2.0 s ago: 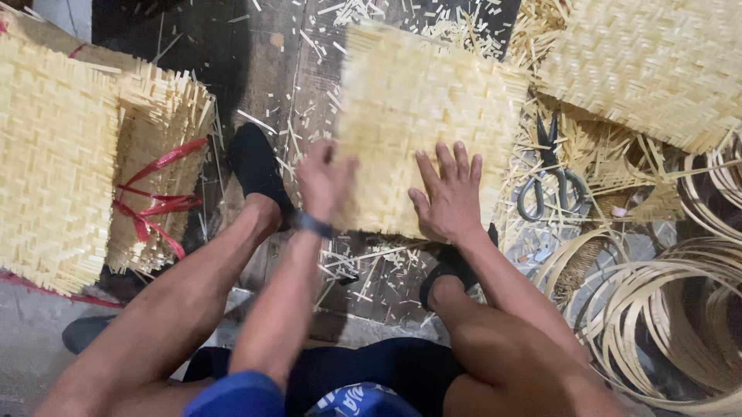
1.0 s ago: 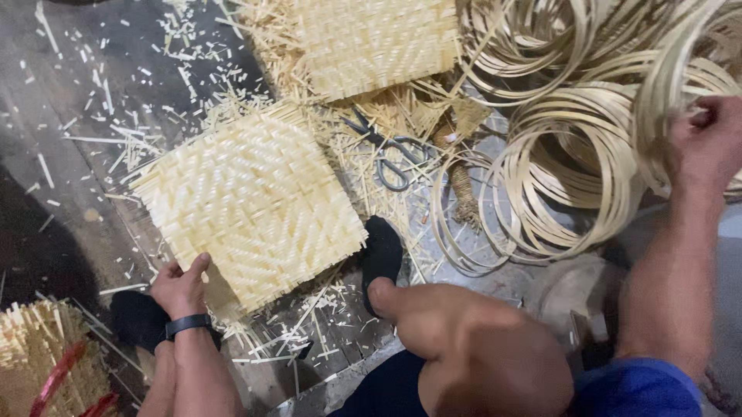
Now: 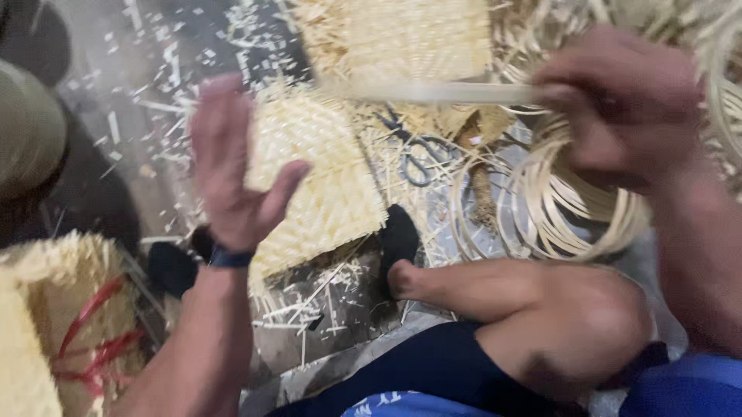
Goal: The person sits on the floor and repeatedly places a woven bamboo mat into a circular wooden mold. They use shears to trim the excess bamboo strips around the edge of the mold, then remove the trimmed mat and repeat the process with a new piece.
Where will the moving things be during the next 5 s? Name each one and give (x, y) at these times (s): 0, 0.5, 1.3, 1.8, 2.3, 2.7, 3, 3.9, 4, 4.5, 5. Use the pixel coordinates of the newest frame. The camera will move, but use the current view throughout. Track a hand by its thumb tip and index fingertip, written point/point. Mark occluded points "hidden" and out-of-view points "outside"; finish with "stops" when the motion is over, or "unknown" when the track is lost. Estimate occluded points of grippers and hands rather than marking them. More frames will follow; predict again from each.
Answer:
thin bamboo hoop: (452, 93) (275, 156) (279, 162) (279, 173) (290, 178) (294, 179) (295, 178) (298, 160) (295, 163) (293, 166) (302, 176)
left hand: (296, 165)/(249, 120) (180, 172)/(209, 173) (195, 180)/(213, 195) (209, 187)/(213, 191) (237, 208)/(228, 204) (244, 211)/(234, 209) (245, 210)/(237, 206) (272, 119)/(272, 119) (270, 117)/(271, 119) (268, 124)/(266, 142) (273, 128)/(263, 144)
right hand: (560, 99)/(564, 98) (371, 83)/(356, 94) (376, 97)/(377, 129) (359, 147)/(360, 143) (362, 158)/(364, 153) (364, 158)/(366, 155) (364, 158)/(367, 154) (307, 253)/(292, 217) (301, 246)/(289, 212) (290, 119)/(298, 126) (333, 124)/(334, 137)

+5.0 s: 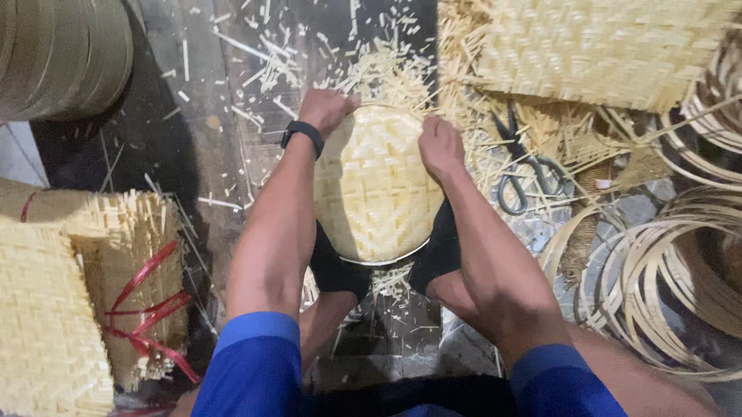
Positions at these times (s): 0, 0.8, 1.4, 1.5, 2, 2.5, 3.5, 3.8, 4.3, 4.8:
square woven bamboo mat: (378, 183) (378, 183) (378, 183) (378, 183) (358, 187) (375, 197) (376, 218) (383, 213) (373, 200) (375, 200)
round wooden mold: hidden hidden hidden hidden hidden (375, 192) (375, 212) (382, 209) (372, 196) (374, 198)
thin bamboo hoop: (380, 184) (375, 185) (336, 167) (336, 167) (356, 193) (371, 203) (377, 220) (385, 214) (374, 200) (376, 201)
large metal shears: (521, 159) (521, 159) (521, 159) (521, 159) (521, 159) (521, 159) (521, 159) (514, 165) (484, 212) (462, 180)
left hand: (358, 103)/(342, 117) (289, 155)/(298, 173) (249, 147)/(242, 154) (249, 148)/(245, 154) (267, 179)/(288, 181) (270, 184)/(294, 184) (359, 217)/(336, 186) (426, 194)/(370, 169) (416, 214)/(399, 172) (416, 222)/(399, 174)
right hand: (432, 118)/(426, 130) (296, 137)/(342, 140) (443, 115)/(459, 103) (503, 144)/(529, 152) (429, 165)/(419, 179) (466, 167)/(445, 168) (424, 202)/(423, 181) (509, 203)/(537, 182) (475, 231)/(487, 212) (455, 190)/(474, 171)

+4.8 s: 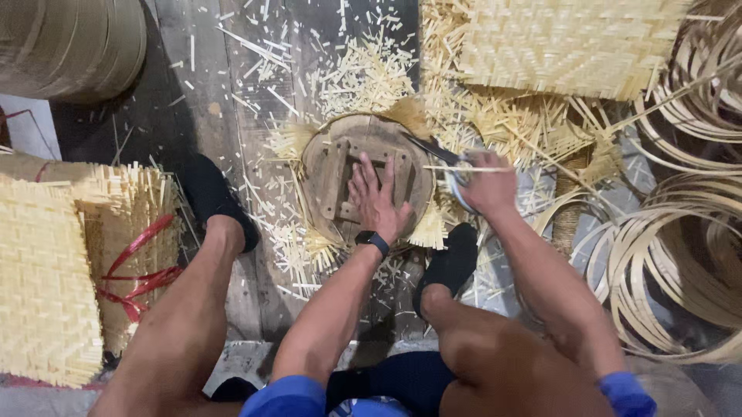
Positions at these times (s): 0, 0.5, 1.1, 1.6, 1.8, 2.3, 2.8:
large metal shears: (452, 162) (447, 153) (447, 153) (504, 186) (499, 201) (533, 194) (466, 166)
left hand: (408, 205)/(389, 155) (397, 220)/(401, 168) (364, 228)/(398, 196) (411, 196)/(406, 174) (460, 190)/(456, 158) (427, 114)/(404, 91) (406, 188)/(362, 163)
right hand: (446, 172)/(464, 154) (449, 169)/(472, 156) (453, 173)/(464, 162) (496, 211)/(467, 210) (498, 238)/(458, 230) (487, 230)/(482, 207) (456, 189)/(477, 165)

